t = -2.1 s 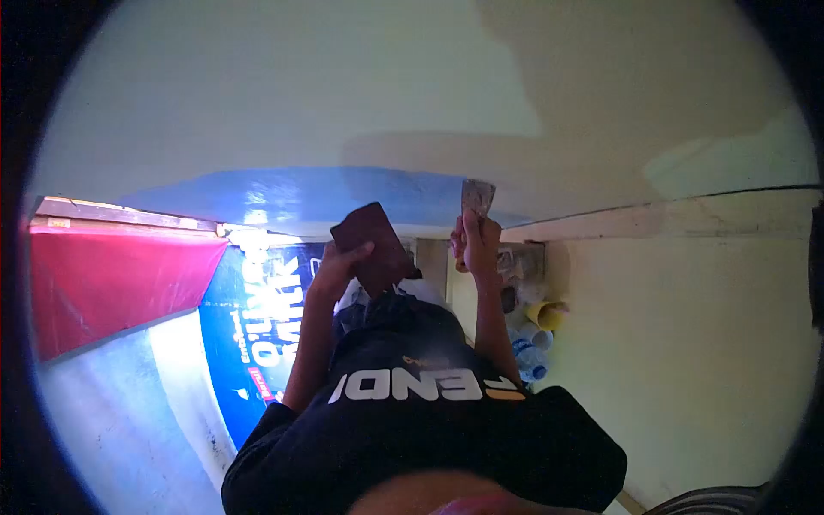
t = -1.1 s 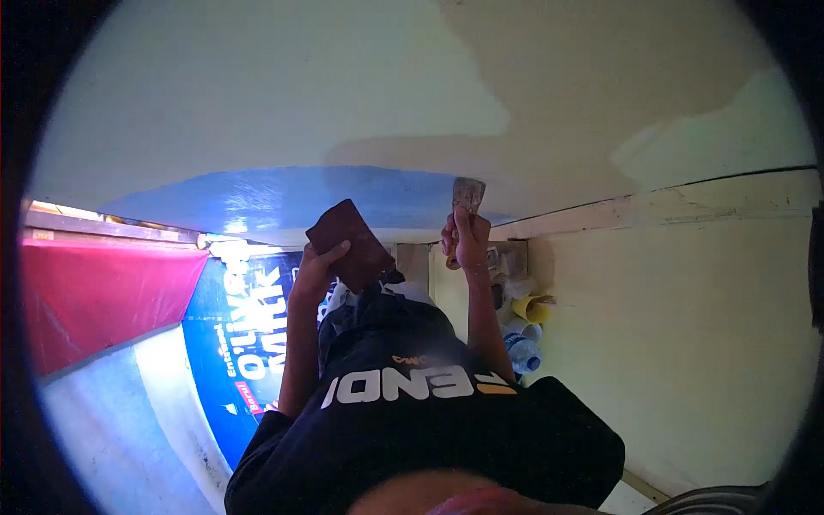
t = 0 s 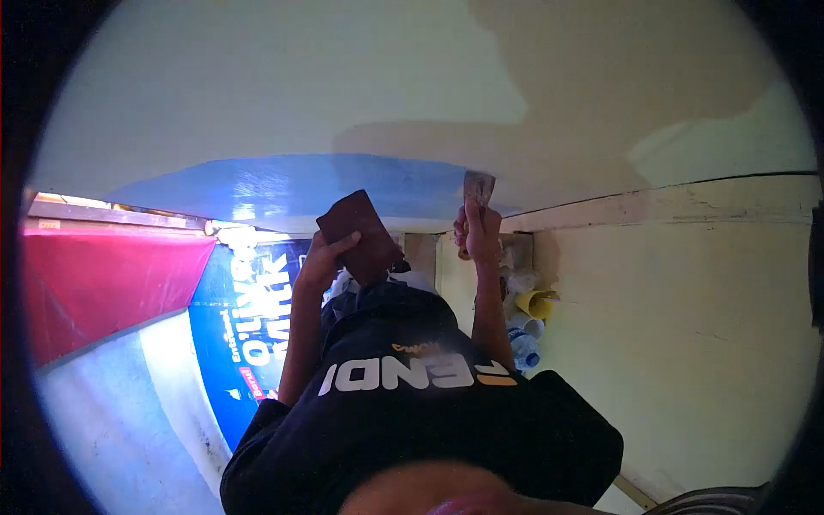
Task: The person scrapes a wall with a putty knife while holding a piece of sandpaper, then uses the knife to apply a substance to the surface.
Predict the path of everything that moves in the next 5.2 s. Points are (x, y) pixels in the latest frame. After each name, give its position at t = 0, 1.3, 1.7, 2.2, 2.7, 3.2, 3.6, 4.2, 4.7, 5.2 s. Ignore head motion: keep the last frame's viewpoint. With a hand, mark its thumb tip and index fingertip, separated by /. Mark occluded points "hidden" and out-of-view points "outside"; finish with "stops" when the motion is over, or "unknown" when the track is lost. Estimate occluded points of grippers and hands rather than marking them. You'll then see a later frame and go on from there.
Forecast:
metal putty knife: (474, 206) (463, 201) (460, 207) (416, 250) (436, 227) (388, 187) (391, 193) (393, 193) (368, 192) (372, 192)
dark red-brown sandpaper sheet: (359, 237) (360, 236) (355, 240) (255, 224) (334, 202) (266, 254) (278, 240) (286, 233) stops
left hand: (356, 233)/(353, 218) (356, 236)/(354, 220) (348, 237)/(347, 222) (238, 224)/(245, 224) (338, 215)/(334, 219) (264, 253)/(267, 249) (275, 239)/(281, 236) (282, 232)/(286, 228) stops
right hand: (468, 201)/(462, 220) (458, 197)/(451, 217) (456, 199)/(448, 220) (409, 249)/(416, 268) (428, 240)/(419, 230) (385, 216)/(383, 185) (379, 216)/(382, 181) (380, 221)/(387, 180) (360, 219)/(366, 184) (362, 218)/(366, 203)

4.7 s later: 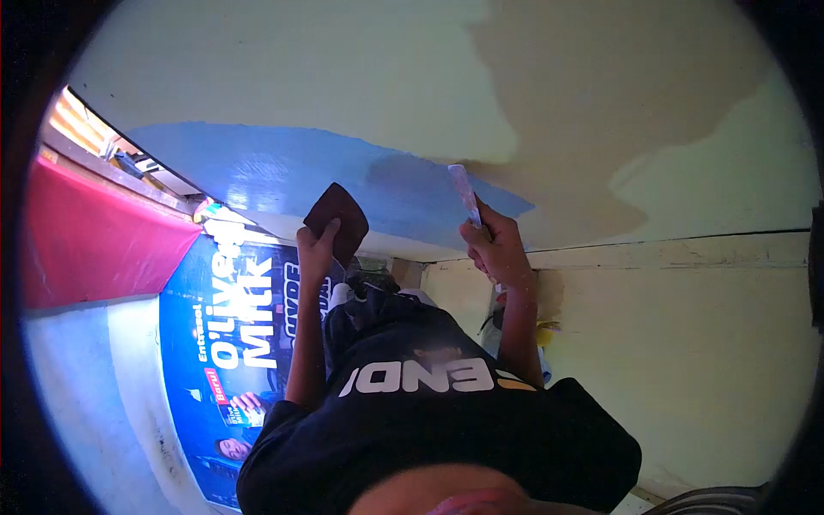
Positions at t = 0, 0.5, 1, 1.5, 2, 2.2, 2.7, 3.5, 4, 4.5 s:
metal putty knife: (470, 206) (476, 207) (462, 204) (455, 203) (454, 204) (452, 202) (438, 198) (429, 193) (428, 196) (416, 193)
dark red-brown sandpaper sheet: (337, 223) (343, 224) (342, 224) (342, 221) (348, 222) (353, 224) (351, 230) stops
left hand: (336, 221)/(338, 219) (343, 223)/(345, 219) (341, 222)/(342, 217) (340, 219)/(340, 213) (348, 222)/(350, 215) (351, 225)/(353, 217) (349, 229)/(350, 223) stops
right hand: (462, 228)/(464, 199) (464, 227)/(464, 215) (452, 225)/(451, 201) (446, 227)/(447, 196) (442, 226)/(446, 189) (440, 223)/(440, 191) (427, 223)/(432, 186) (416, 219)/(418, 186) (412, 219)/(418, 184) (403, 219)/(410, 184)

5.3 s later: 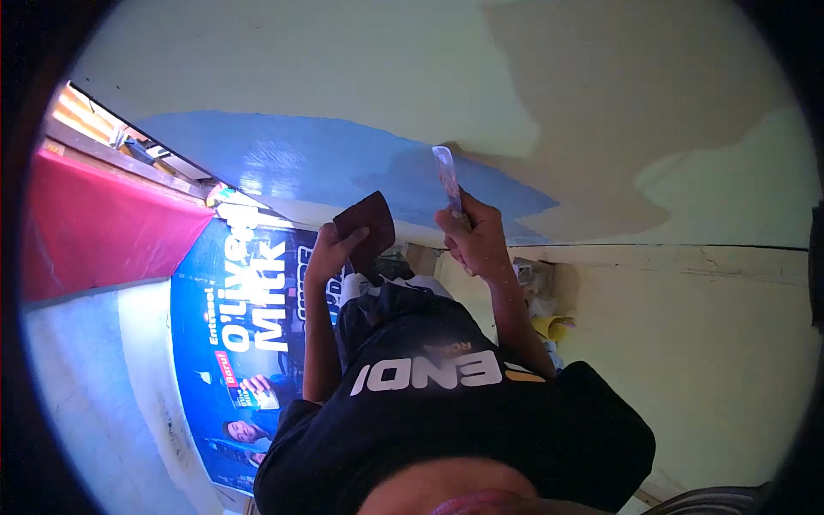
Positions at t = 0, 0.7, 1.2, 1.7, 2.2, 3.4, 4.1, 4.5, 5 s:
metal putty knife: (453, 193) (440, 186) (440, 188) (434, 184) (432, 186) (427, 184) (460, 251) (516, 267) (506, 243)
dark red-brown sandpaper sheet: (366, 230) (373, 227) (369, 228) (367, 230) (366, 231) (371, 232) (351, 156) (467, 234) (474, 243)
left hand: (365, 229)/(367, 222) (372, 229)/(373, 220) (369, 230)/(370, 220) (367, 233)/(368, 222) (368, 234)/(368, 221) (369, 234)/(370, 224) (375, 166)/(355, 169) (470, 239)/(458, 229) (475, 249)/(469, 238)
right hand: (437, 217)/(444, 182) (433, 212)/(432, 176) (427, 216)/(430, 180) (422, 212)/(426, 172) (414, 212)/(421, 170) (407, 208)/(413, 164) (465, 263)/(459, 254) (516, 263)/(506, 270) (505, 238)/(496, 249)

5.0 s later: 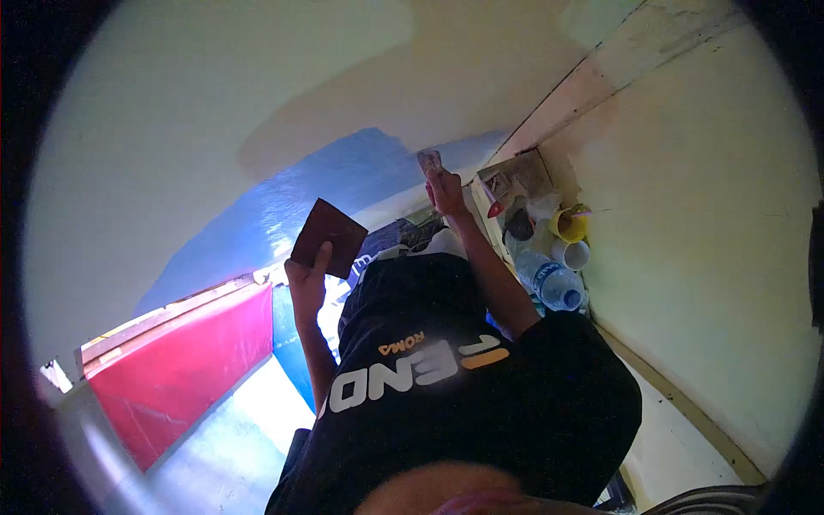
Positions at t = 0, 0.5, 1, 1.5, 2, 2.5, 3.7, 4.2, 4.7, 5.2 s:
metal putty knife: (434, 175) (428, 174) (430, 174) (423, 173) (429, 182) (427, 192) (336, 179) (347, 173) stops
dark red-brown sandpaper sheet: (328, 238) (332, 236) (335, 233) (337, 227) (336, 229) (393, 206) (437, 183) (438, 187) (438, 176) (444, 181)
left hand: (327, 245)/(325, 234) (331, 241)/(328, 232) (333, 237)/(329, 229) (336, 232)/(334, 225) (335, 232)/(335, 226) (384, 205)/(373, 199) (346, 207)/(345, 188) (356, 200)/(357, 184) (345, 183)/(351, 217) (342, 184)/(348, 216)
right hand: (427, 172)/(429, 188) (420, 176)/(426, 185) (426, 171)/(426, 186) (411, 168)/(418, 177) (414, 190)/(415, 185) (418, 200)/(415, 209) (443, 208)/(444, 198) (443, 200)/(468, 158) (441, 192)/(454, 166) (440, 195)/(445, 175)

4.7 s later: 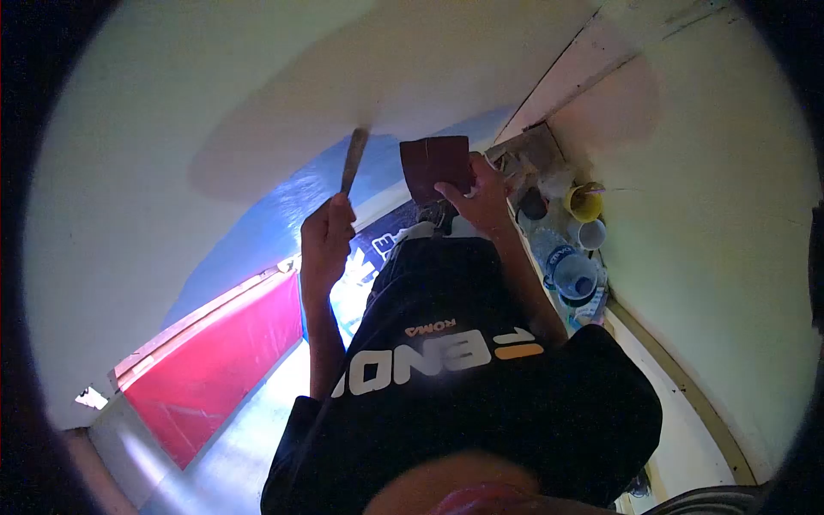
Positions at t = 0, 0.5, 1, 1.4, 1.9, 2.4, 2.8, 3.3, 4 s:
metal putty knife: (348, 180) (346, 179) (341, 187) (334, 187) (333, 189) (341, 178) (340, 179) (341, 179) (351, 170)
dark red-brown sandpaper sheet: (436, 169) (443, 173) (442, 178) (440, 177) (439, 175) (437, 172) (440, 168) (438, 166) (458, 167)
right hand: (441, 186)/(453, 157) (440, 189)/(444, 167) (437, 194)/(440, 170) (432, 196)/(436, 171) (434, 190)/(436, 164) (431, 186)/(433, 158) (433, 185)/(437, 160) (431, 179)/(436, 156) (451, 181)/(459, 159)

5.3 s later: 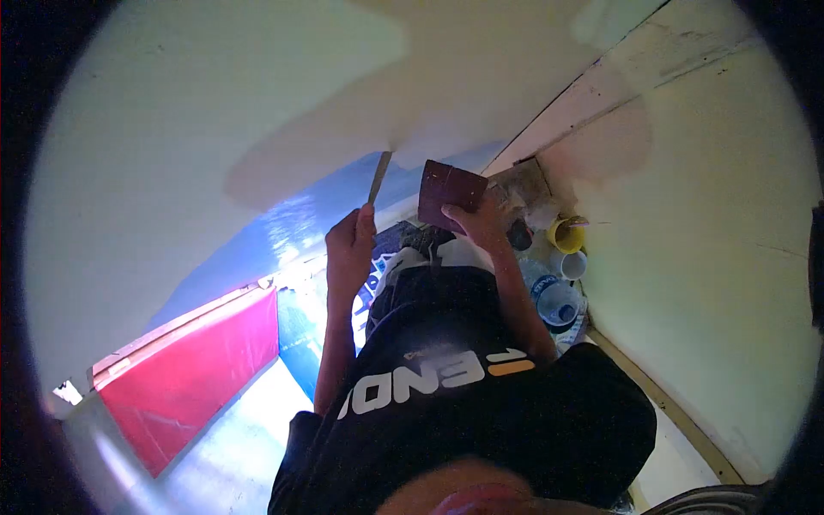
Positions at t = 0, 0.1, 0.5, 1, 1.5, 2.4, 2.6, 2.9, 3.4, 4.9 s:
metal putty knife: (373, 193) (362, 201) (364, 197) (373, 194) (373, 196) (381, 194) (368, 202) (377, 194) (378, 195) (362, 208)
dark red-brown sandpaper sheet: (451, 196) (449, 197) (459, 198) (454, 197) (458, 197) (447, 202) (448, 203) (448, 202) (452, 200) (432, 215)
right hand: (443, 211)/(451, 190) (443, 211)/(451, 187) (452, 210)/(462, 184) (446, 214)/(452, 188) (451, 213)/(456, 191) (442, 218)/(446, 197) (444, 215)/(447, 194) (443, 214)/(446, 194) (446, 214)/(451, 191) (431, 231)/(431, 210)

